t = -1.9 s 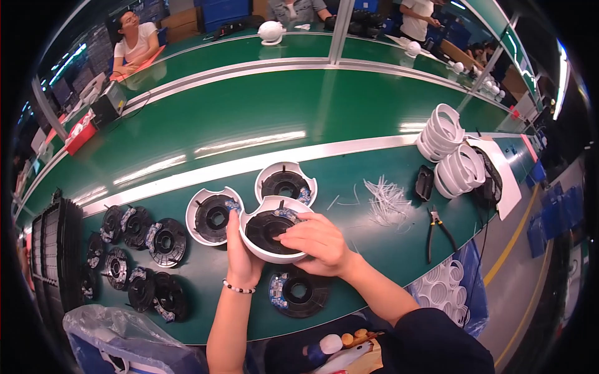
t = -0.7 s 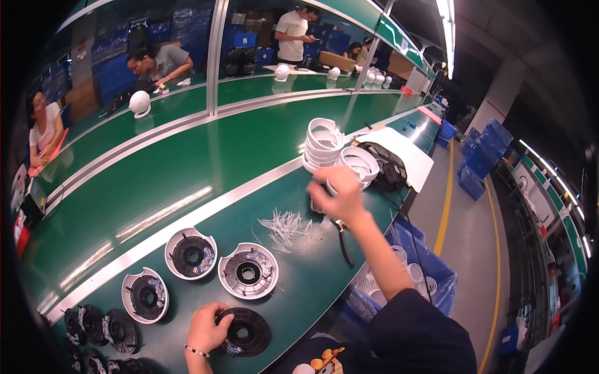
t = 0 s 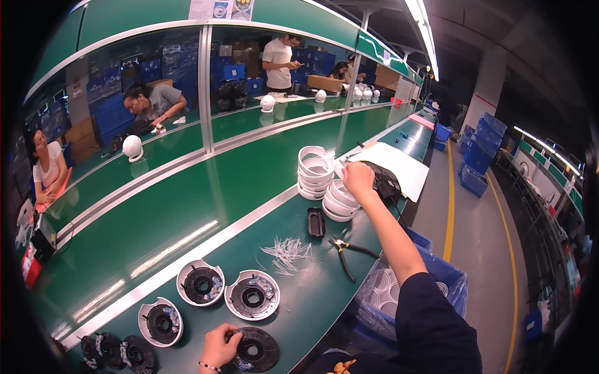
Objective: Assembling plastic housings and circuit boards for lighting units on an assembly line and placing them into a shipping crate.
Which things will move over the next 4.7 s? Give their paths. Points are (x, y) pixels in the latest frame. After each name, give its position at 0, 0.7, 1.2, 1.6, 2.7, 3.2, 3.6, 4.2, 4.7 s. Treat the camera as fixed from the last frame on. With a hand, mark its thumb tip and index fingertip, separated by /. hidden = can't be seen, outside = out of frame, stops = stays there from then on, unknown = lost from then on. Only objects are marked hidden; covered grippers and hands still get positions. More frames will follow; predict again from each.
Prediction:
black disc with circuit board: (253, 350) (236, 357) (236, 360) (230, 364) (235, 357) (216, 338) (201, 308) (216, 336) (212, 335)
white plastic housing ring: (348, 175) (278, 339) (283, 344) (291, 335) (292, 333) (285, 329) (228, 310) (220, 333) (217, 336)
left hand: (240, 336)/(235, 332) (217, 343)/(218, 341) (220, 347)/(220, 346) (213, 350)/(211, 347) (214, 343)/(214, 345) (191, 329)/(194, 329) (208, 330)/(182, 318) (173, 329)/(206, 311) (183, 331)/(201, 309)
right hand: (342, 172)/(348, 173) (286, 328)/(304, 317) (281, 329)/(294, 322) (289, 322)/(301, 315) (316, 351)/(279, 312) (306, 356)/(274, 302) (238, 346)/(237, 279) (240, 363)/(214, 299) (229, 368)/(213, 310)

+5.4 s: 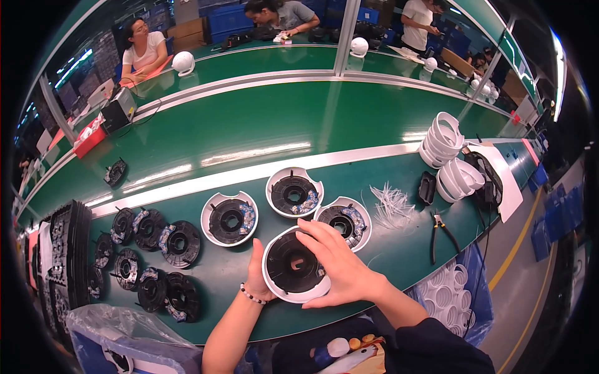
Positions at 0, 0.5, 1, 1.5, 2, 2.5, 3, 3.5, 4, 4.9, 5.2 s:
black disc with circuit board: (296, 264) (297, 258) (307, 255) outside (154, 371) stops
white plastic housing ring: (297, 265) (297, 261) (310, 256) outside (154, 372) stops
white housing with black circuit disc: (229, 219) (229, 219) (229, 219) (229, 219) (229, 219) (229, 219) (229, 219) (243, 216) (142, 291) outside (187, 373)
left hand: (248, 238)/(298, 233) (273, 250)/(303, 233) (280, 236)/(295, 228) outside (135, 373)/(137, 363) (123, 373)/(124, 370) (198, 223)/(182, 207) (229, 212)/(214, 206) (126, 287)/(115, 270) (178, 373)/(178, 365) (179, 371)/(177, 364)
right hand: (309, 299)/(300, 233) (296, 293)/(316, 233) (303, 304)/(323, 255) (320, 309)/(325, 267) (315, 295)/(316, 269) (308, 302)/(308, 285) (307, 296)/(308, 283) (309, 292)/(309, 281) stops

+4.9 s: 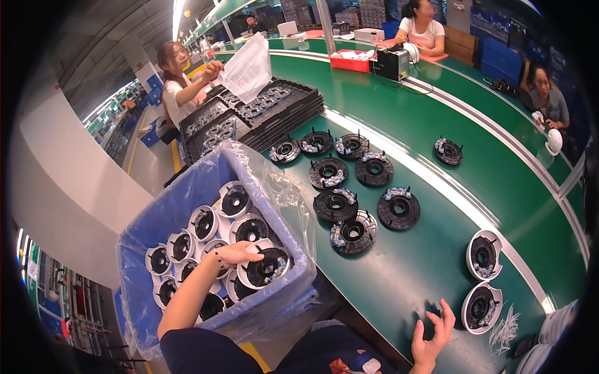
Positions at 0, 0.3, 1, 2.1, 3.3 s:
left hand: (263, 258)/(269, 254) (264, 257)/(268, 252) (269, 266)/(261, 247) (257, 252)/(256, 235) (255, 240)/(249, 235)
right hand: (421, 324)/(428, 317) (420, 324)/(428, 317) (418, 325)/(427, 317) (408, 323)/(420, 316) (409, 321)/(419, 314)

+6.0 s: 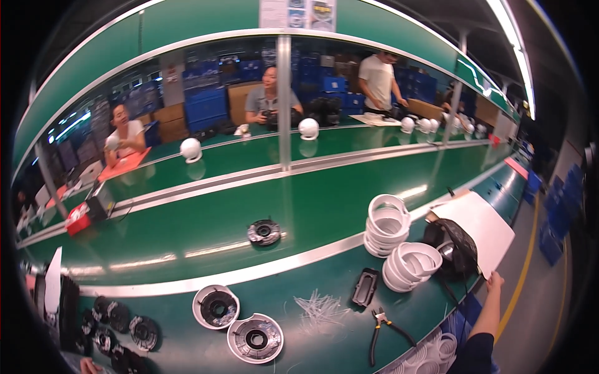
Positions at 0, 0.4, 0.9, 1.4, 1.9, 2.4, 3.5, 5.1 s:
black disc with circuit board: (264, 233) (264, 233) (264, 233) (307, 233) (180, 243) (137, 283) (173, 312) (173, 312)
large white sheet: (479, 227) (482, 225) (483, 230) (483, 226) (482, 225) (480, 220) (521, 217) hidden
left hand: (90, 359)/(90, 357) (84, 357)/(88, 359) (238, 224)/(239, 222) (301, 230)/(282, 222) (174, 234)/(164, 228) (128, 277)/(117, 271) (167, 306)/(156, 286) unknown
right hand: (492, 270)/(491, 273) (488, 273)/(489, 272) (493, 277)/(494, 278) (491, 271)/(494, 281) (486, 269)/(486, 278) (503, 257)/(503, 259) (556, 199)/(554, 198) (179, 201)/(164, 177)

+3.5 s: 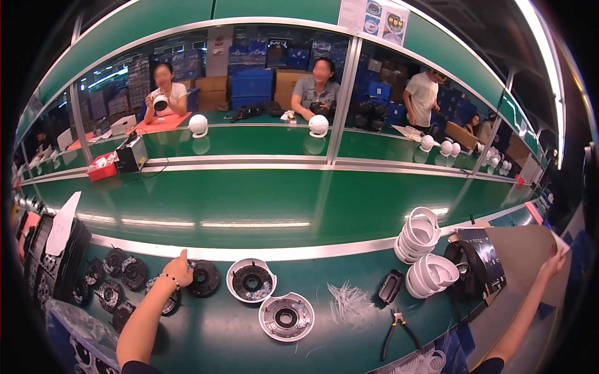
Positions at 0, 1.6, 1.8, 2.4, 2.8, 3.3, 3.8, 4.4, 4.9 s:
large white sheet: (529, 257) (111, 250) hidden hidden hidden hidden hidden hidden hidden
right hand: (562, 248)/(561, 247) (290, 172)/(267, 144) (168, 216)/(153, 239) (193, 367)/(185, 362) (216, 373)/(203, 367) outside (240, 370)/(236, 371) (243, 360)/(240, 362) (244, 358)/(241, 359)

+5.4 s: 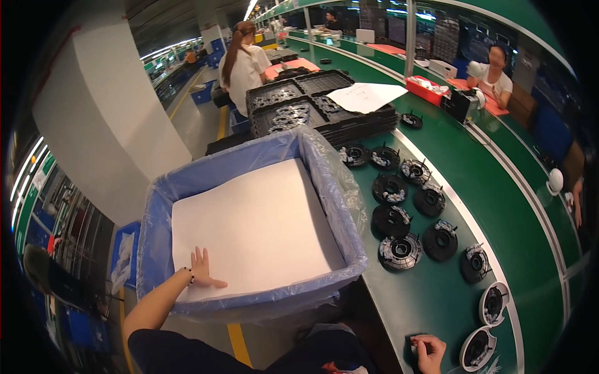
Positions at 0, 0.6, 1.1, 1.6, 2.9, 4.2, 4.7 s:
large white sheet: (251, 232) (398, 262) (398, 262) (398, 262) (398, 262) hidden hidden
left hand: (225, 284)/(201, 248) (231, 259)/(228, 231) (363, 146)/(383, 117) (467, 299)/(492, 302) (212, 239)/(186, 222) (294, 190)/(281, 175) (288, 189)/(278, 174)
right hand: (420, 340)/(417, 337) (411, 342)/(409, 339) (396, 346)/(396, 342) (416, 353)/(420, 350) (426, 359)/(428, 359) (456, 346)/(462, 341) (465, 344)/(479, 339)

